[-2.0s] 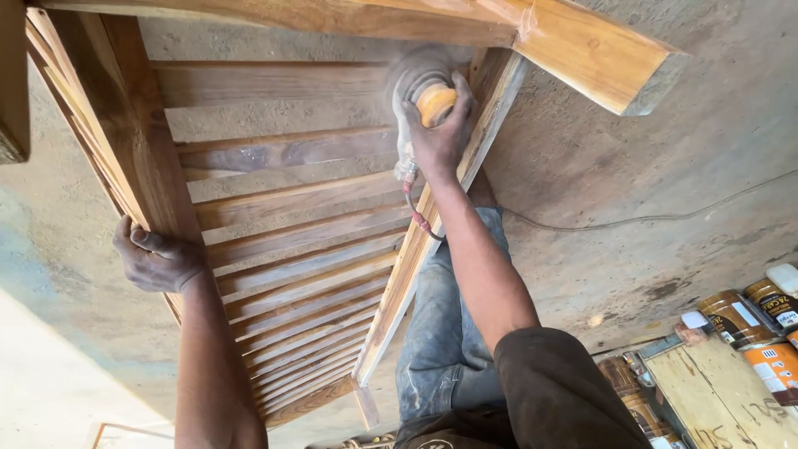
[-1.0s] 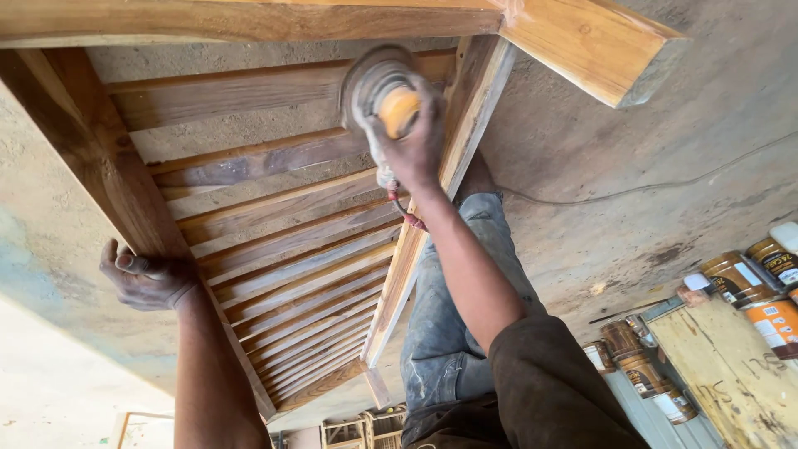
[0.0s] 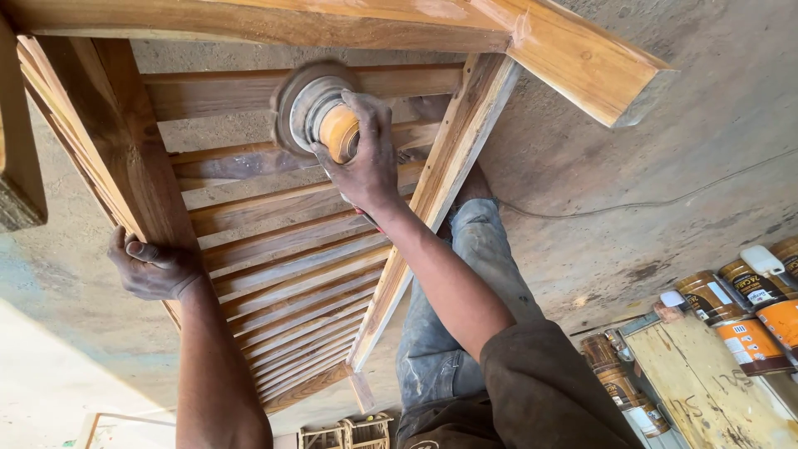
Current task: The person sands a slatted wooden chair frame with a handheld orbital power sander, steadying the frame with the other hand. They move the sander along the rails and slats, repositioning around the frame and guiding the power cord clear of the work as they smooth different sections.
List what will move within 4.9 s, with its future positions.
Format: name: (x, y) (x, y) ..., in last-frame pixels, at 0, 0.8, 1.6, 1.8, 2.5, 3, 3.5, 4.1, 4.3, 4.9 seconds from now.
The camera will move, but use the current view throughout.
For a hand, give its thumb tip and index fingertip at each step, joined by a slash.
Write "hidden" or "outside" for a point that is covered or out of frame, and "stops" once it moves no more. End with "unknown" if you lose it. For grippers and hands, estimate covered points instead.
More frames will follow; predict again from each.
orange and grey orbital power sander: (329, 122) (440, 92) (277, 121) (382, 107) (367, 98) (277, 113) (426, 102) (391, 99) (282, 97) (357, 104)
left hand: (126, 251)/(122, 229) (137, 244)/(130, 226) (114, 255)/(113, 235) (124, 250)/(120, 233) (148, 245)/(136, 228) (138, 250)/(135, 230) (137, 252)/(132, 229) (141, 248)/(134, 228) (134, 249)/(126, 229) (136, 244)/(128, 226)
right hand: (318, 151)/(350, 100) (416, 107)/(466, 66) (273, 156)/(277, 108) (368, 130)/(406, 87) (352, 117)/(393, 67) (268, 141)/(283, 85) (404, 111)/(454, 76) (372, 114)/(417, 70) (271, 126)/(296, 70) (341, 128)/(377, 78)

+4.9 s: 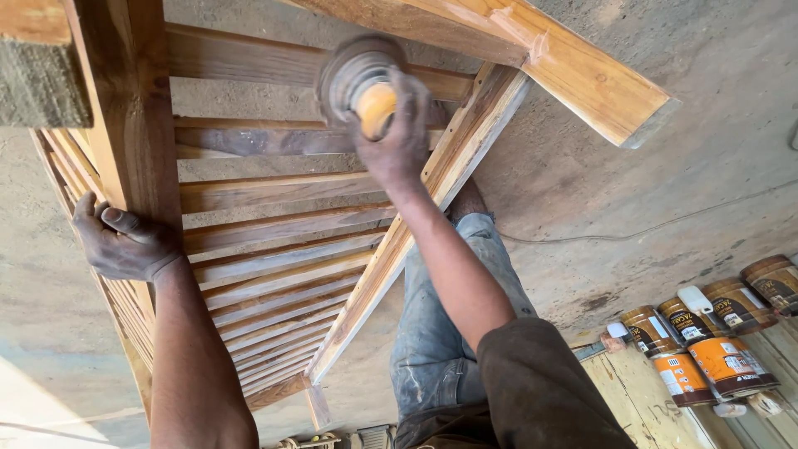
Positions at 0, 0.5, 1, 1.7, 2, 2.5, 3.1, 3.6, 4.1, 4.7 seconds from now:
orange and grey orbital power sander: (370, 96) (476, 123) (520, 62) (332, 10) (507, 54) (420, 81) (481, 60) (370, 64) (446, 56) (498, 60)
left hand: (107, 214)/(94, 195) (112, 206)/(98, 190) (126, 197)/(114, 185) (111, 201)/(97, 191) (108, 206)/(92, 190) (91, 205)/(85, 192) (93, 211)/(87, 194) (92, 206)/(90, 197) (97, 206)/(92, 194) (116, 203)/(103, 192)
right hand: (348, 119)/(397, 72) (450, 137)/(510, 103) (495, 74)/(565, 36) (307, 56)/outside (475, 65)/(549, 22) (394, 100)/(465, 54) (453, 78)/(525, 42) (339, 100)/(415, 43) (412, 69)/(493, 26) (463, 80)/(542, 30)

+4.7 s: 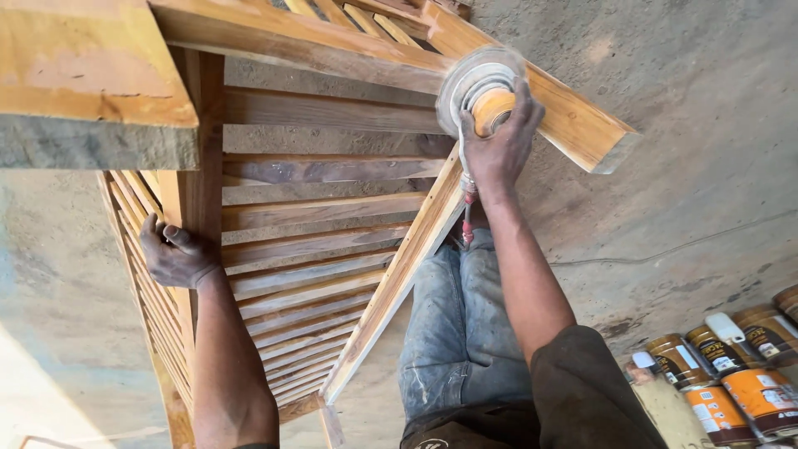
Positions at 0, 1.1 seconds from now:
orange and grey orbital power sander: (487, 101) (374, 52)
left hand: (167, 225)/(155, 217) (184, 217)/(171, 208)
right hand: (459, 117)/(523, 76) (372, 96)/(405, 16)

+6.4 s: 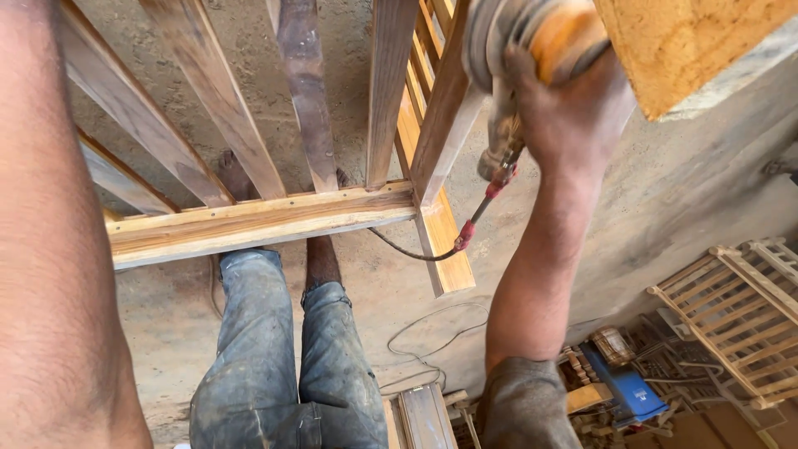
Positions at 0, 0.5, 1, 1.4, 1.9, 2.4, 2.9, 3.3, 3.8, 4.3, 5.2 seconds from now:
orange and grey orbital power sander: (539, 40) (486, 127) (472, 132) (448, 145) (420, 175) (443, 40) (405, 180) (410, 186) outside (425, 174) (444, 15)
right hand: (512, 58)/(586, 20) (459, 136)/(529, 114) (444, 140)/(510, 128) (422, 143)/(485, 147) (400, 165)/(445, 183) (390, 36)/(482, 65) (383, 168)/(425, 194) (387, 176)/(433, 198) outside (416, 172)/(448, 171) outside/(482, 19)

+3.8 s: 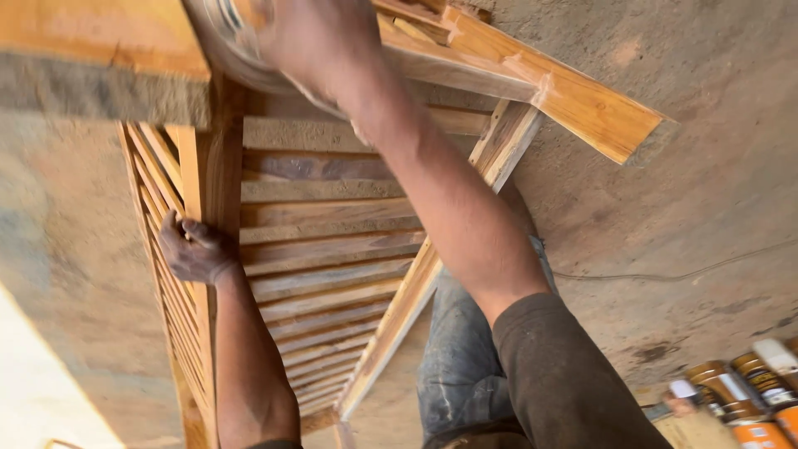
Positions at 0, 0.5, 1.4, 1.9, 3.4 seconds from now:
orange and grey orbital power sander: (247, 22) (501, 63) (289, 39) (402, 94) (450, 92)
left hand: (180, 224)/(175, 214) (184, 221)/(174, 213) (197, 205)/(181, 200) (177, 220)/(164, 208) (207, 202)/(194, 197)
right hand: (248, 38)/(262, 21) (485, 79)/(527, 21) (281, 57)/(283, 13) (375, 110)/(423, 98) (432, 114)/(470, 79)

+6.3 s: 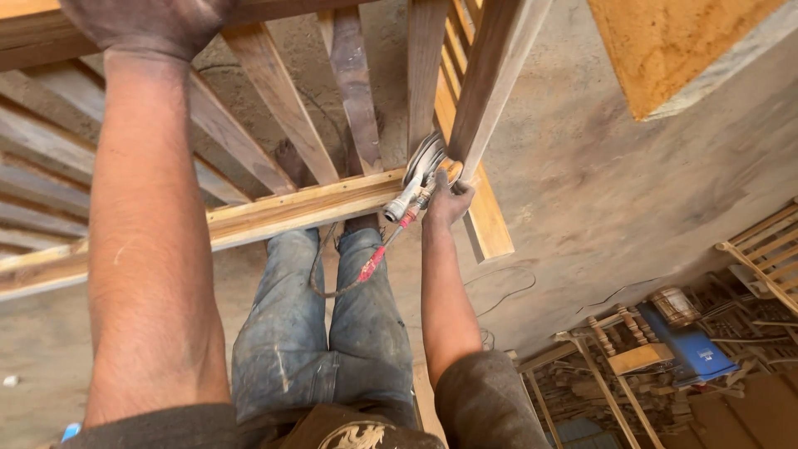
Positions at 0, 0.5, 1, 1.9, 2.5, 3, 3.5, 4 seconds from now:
orange and grey orbital power sander: (433, 171) (429, 104) (428, 34) (423, 11) (421, 144) (410, 165) (420, 26) outside
right hand: (444, 165)/(457, 177) (433, 143)/(438, 134) (434, 69)/(415, 66) (423, 28)/(420, 25) (429, 166)/(411, 167) (419, 193)/(416, 180) (412, 63)/(380, 43) (422, 13)/outside

